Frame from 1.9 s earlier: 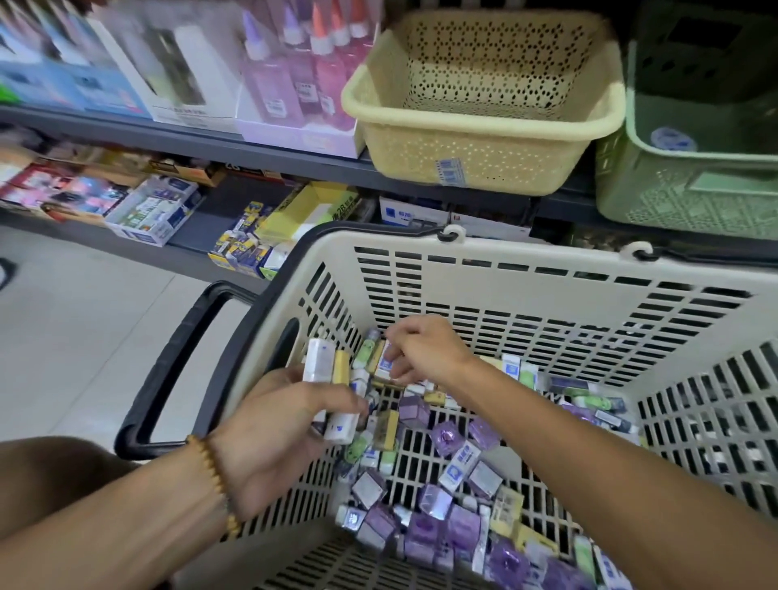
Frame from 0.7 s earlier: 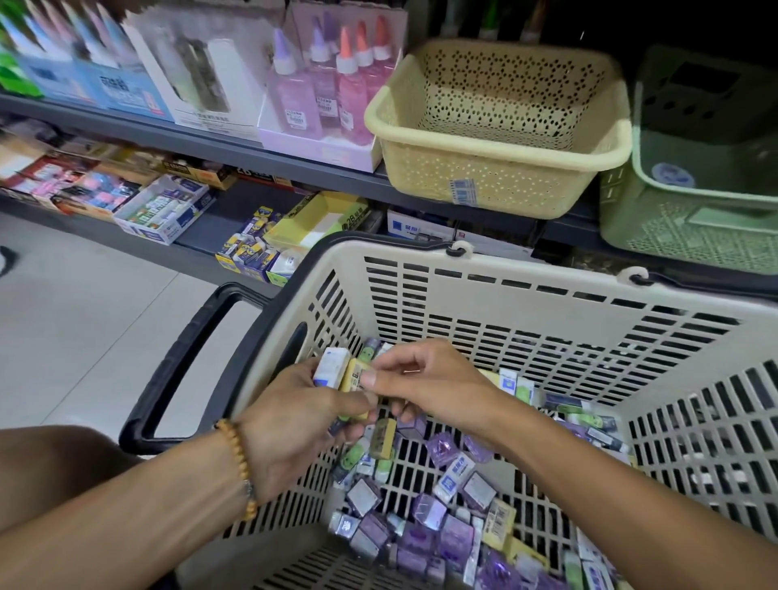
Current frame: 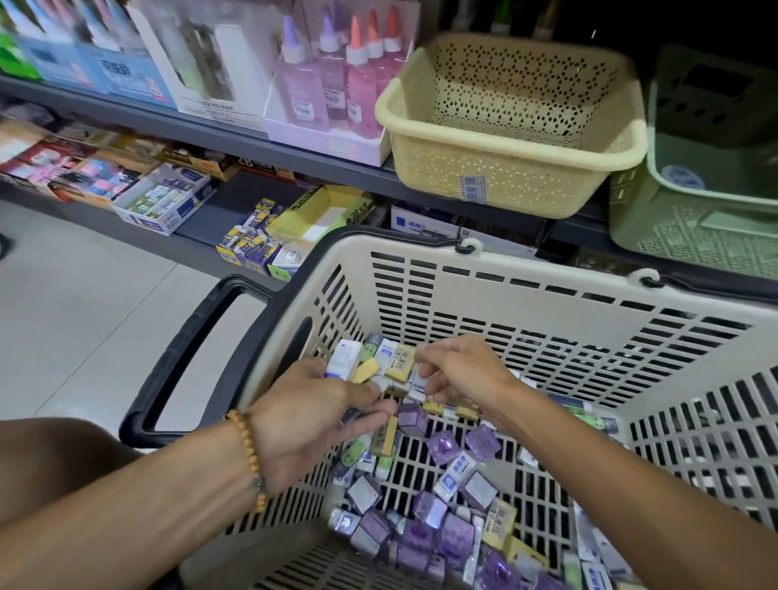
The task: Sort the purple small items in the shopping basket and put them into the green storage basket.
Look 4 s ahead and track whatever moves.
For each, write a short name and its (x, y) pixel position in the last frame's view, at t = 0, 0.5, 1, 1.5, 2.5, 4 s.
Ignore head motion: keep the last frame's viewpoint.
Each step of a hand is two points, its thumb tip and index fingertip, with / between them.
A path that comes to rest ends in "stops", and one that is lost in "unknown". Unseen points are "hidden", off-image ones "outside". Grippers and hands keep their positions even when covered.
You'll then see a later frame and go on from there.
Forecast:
yellow eraser: (365, 371) (365, 348) (393, 357) (452, 377) (438, 368) (438, 368)
white and blue eraser: (343, 360) (338, 342) (360, 348) (385, 356) (489, 410) (543, 419)
left hand: (379, 396)/(379, 382) (380, 354)/(382, 355) (396, 361)/(394, 370) (419, 366)/(401, 391) (417, 434)/(410, 409) (408, 485)/(413, 443)
right hand: (416, 351)/(410, 362) (436, 375)/(431, 365) (438, 348)/(431, 354) (456, 361)/(455, 376) (491, 397)/(492, 407) (539, 402)/(544, 411)

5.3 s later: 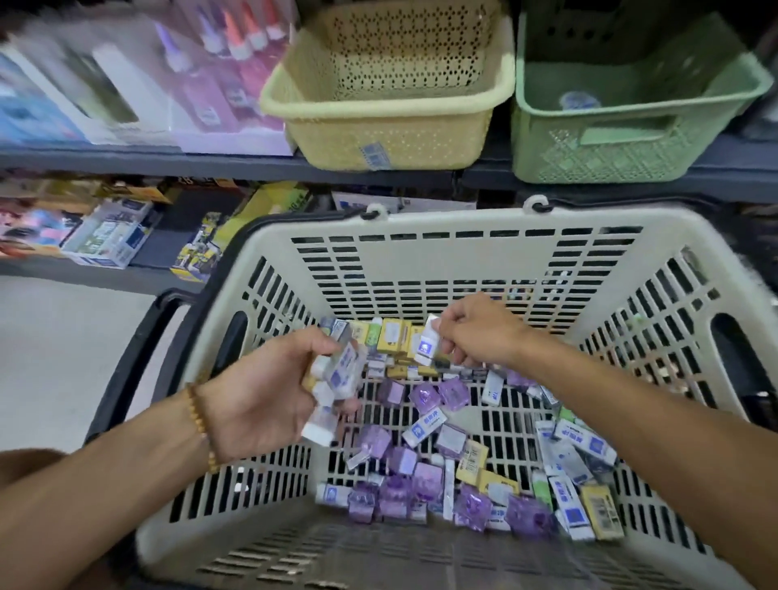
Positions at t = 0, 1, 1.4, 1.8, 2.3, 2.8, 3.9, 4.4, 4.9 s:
white and blue eraser: (427, 341) (408, 339) stops
white and blue eraser: (345, 369) (363, 361) (387, 347) (435, 326) (437, 340) stops
green and navy eraser: hidden hidden (372, 313) (367, 323) (389, 329) (471, 345) (460, 343) stops
white and blue eraser: (322, 423) (325, 400) (343, 393) (343, 397) (349, 404) (347, 395) (489, 349) hidden hidden
yellow eraser: hidden hidden (354, 324) (352, 330) (367, 333) (364, 352) (385, 348) (402, 358) (463, 387)
left hand: (347, 355)/(362, 361) (372, 331)/(381, 341) (386, 327)/(390, 314) (379, 339)/(383, 328) (394, 342)/(383, 350) (378, 332)/(398, 354) (393, 339)/(395, 350) (402, 359)/(399, 355) (415, 511)/(453, 453)
right hand: (439, 324)/(436, 342) (447, 331)/(446, 342) (396, 321)/(400, 342) (445, 320)/(436, 332) (436, 311)/(429, 316) (478, 334)/(479, 342) (491, 341)/(497, 351) (405, 338)/(408, 347) (457, 366)/(463, 374)

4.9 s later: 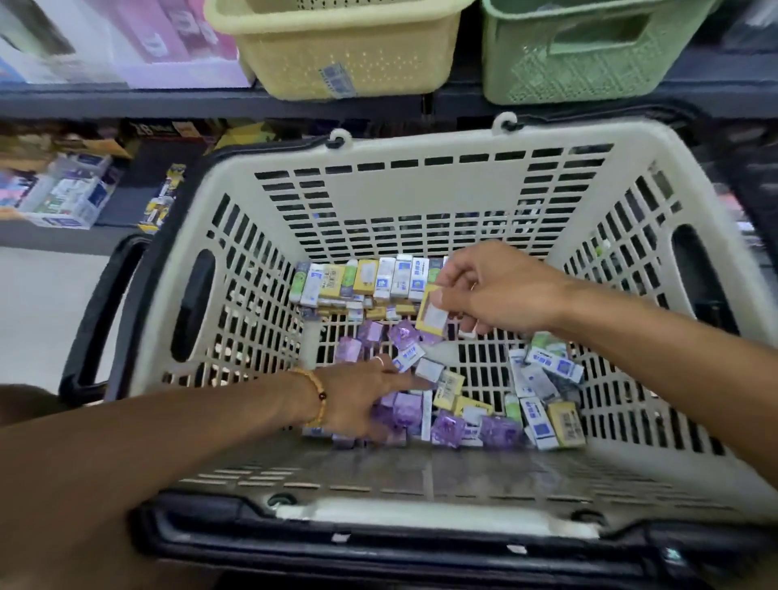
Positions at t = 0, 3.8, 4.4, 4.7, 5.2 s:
yellow eraser: (433, 313) (426, 290) (346, 268) (298, 272) (286, 267)
white and blue eraser: hidden hidden (286, 314) (245, 292) (297, 254)
white and blue eraser: hidden hidden (303, 391) (279, 362) (292, 370)
left hand: (393, 434)/(429, 383) (364, 423)/(375, 409) (313, 348)/(324, 341) (286, 318)/(291, 321) (301, 324)/(312, 326)
right hand: (426, 293)/(432, 301) (420, 275)/(426, 278) (349, 255)/(350, 264) (318, 268)/(307, 276) (307, 240)/(307, 253)

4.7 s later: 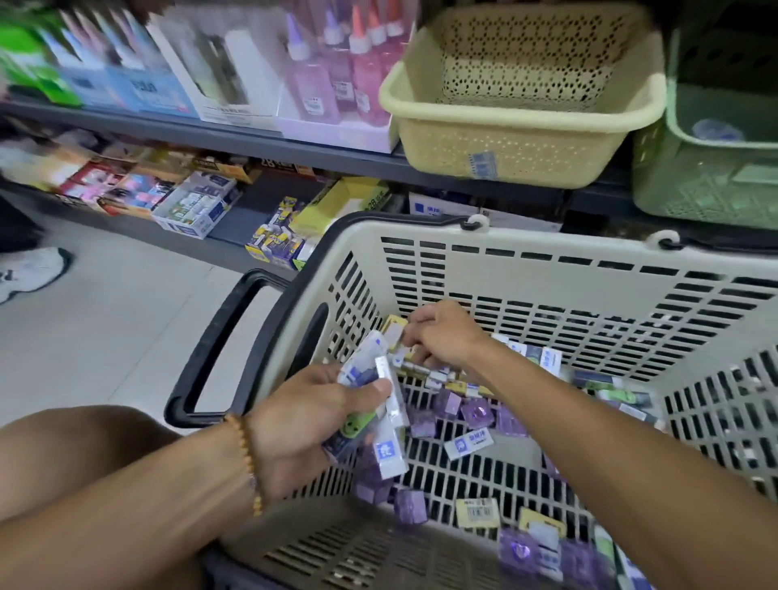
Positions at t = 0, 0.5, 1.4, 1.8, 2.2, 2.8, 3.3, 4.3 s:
white and blue eraser: (362, 359) (410, 323) (409, 333) stops
white and blue eraser: hidden hidden (432, 352) (425, 337) stops
white and blue eraser: (388, 446) (393, 452) (395, 403) (395, 376) (423, 349) (442, 341) stops
green and navy eraser: hidden hidden hidden hidden hidden (383, 365) (425, 360) (459, 346)
left hand: (394, 394)/(400, 399) (403, 400)/(414, 404) (393, 356)/(405, 360) (382, 331)/(389, 333) (392, 323)/(398, 322) (390, 327)/(388, 309) (398, 314)/(401, 316) (443, 390)/(431, 384)
right hand: (413, 331)/(402, 339) (421, 310)/(418, 323) (431, 328)/(436, 347) (443, 331)/(437, 331) (431, 351)/(428, 358) (460, 340)/(452, 343) (421, 363)/(428, 376) (491, 386)/(491, 395)

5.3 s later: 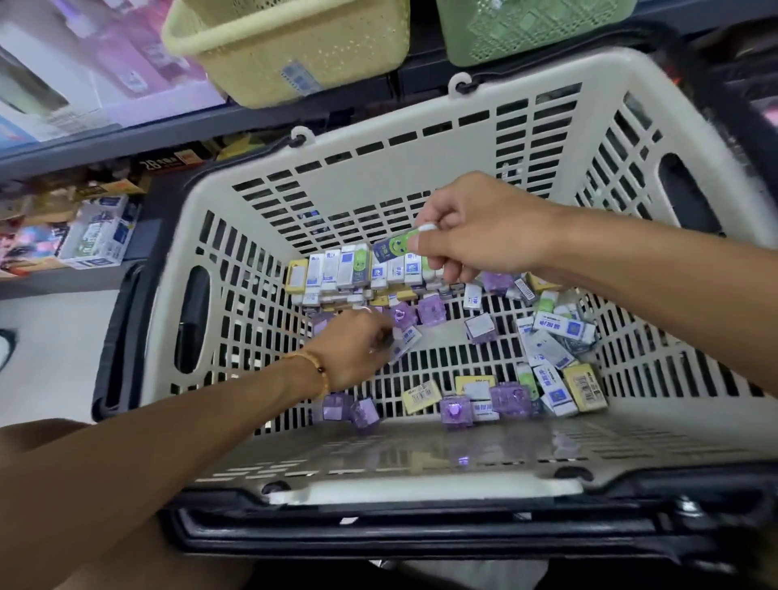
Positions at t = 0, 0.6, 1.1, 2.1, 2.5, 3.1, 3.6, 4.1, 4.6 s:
green and navy eraser: (401, 243) (408, 226) (409, 222) (432, 216) (429, 221) (428, 236) (371, 256) stops
white and blue eraser: hidden hidden hidden hidden hidden (465, 390) (350, 291) (385, 261) hidden
yellow eraser: (475, 386) (475, 386) (475, 386) (458, 398) (453, 400) (450, 375) (338, 287) (342, 257) (355, 257)
yellow eraser: (421, 397) (434, 372) (445, 351) hidden hidden hidden (319, 285) (321, 258) (333, 257)
left hand: (394, 346)/(389, 345) (428, 406)/(437, 372) (453, 359)/(458, 344) (456, 426)/(468, 390) (455, 415)/(467, 385) (446, 396)/(455, 369) (350, 309)/(336, 288) (358, 269)/(340, 266) (372, 271)/(348, 264)
right hand: (408, 238)/(414, 245) (414, 220)/(421, 229) (417, 217)/(423, 226) (436, 210)/(441, 212) (434, 216)/(441, 223) (433, 229)/(439, 234) (384, 253)/(382, 257) (382, 246)/(383, 261) (348, 240)/(363, 265)

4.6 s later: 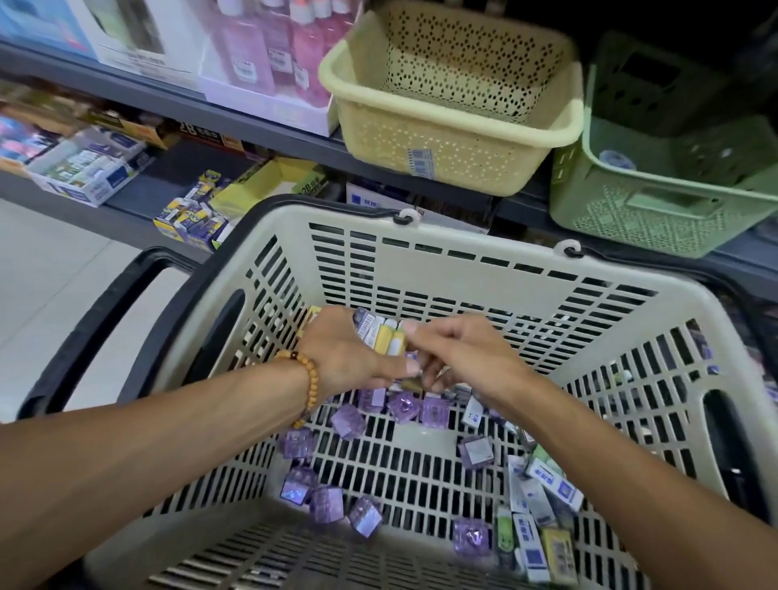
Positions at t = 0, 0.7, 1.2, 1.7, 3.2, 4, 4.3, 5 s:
yellow eraser: (396, 342) (437, 347) stops
yellow eraser: (383, 338) (408, 350) (473, 359) hidden (463, 355) stops
white and blue eraser: hidden (388, 352) (390, 367) (411, 355) (322, 322) stops
green and navy eraser: hidden (373, 331) (386, 333) (396, 337) (582, 377) (579, 362) (569, 363) (570, 366)
bunch of white and blue erasers: hidden hidden (531, 496) (531, 496) (531, 496) (511, 502) (504, 505) (501, 475)
left hand: (421, 374)/(387, 346) (415, 380)/(409, 357) (417, 358)/(383, 333) (424, 364)/(428, 361) (517, 527)/(567, 474) (469, 522)/(551, 517) (486, 539)/(522, 503) (498, 499)/(531, 481)
right hand: (403, 327)/(402, 355) (439, 323)/(440, 348) (474, 345)/(477, 363) (419, 329)/(424, 354) (594, 345)/(595, 362) (595, 330)/(594, 343) (580, 333)/(585, 346) (578, 335)/(583, 347)

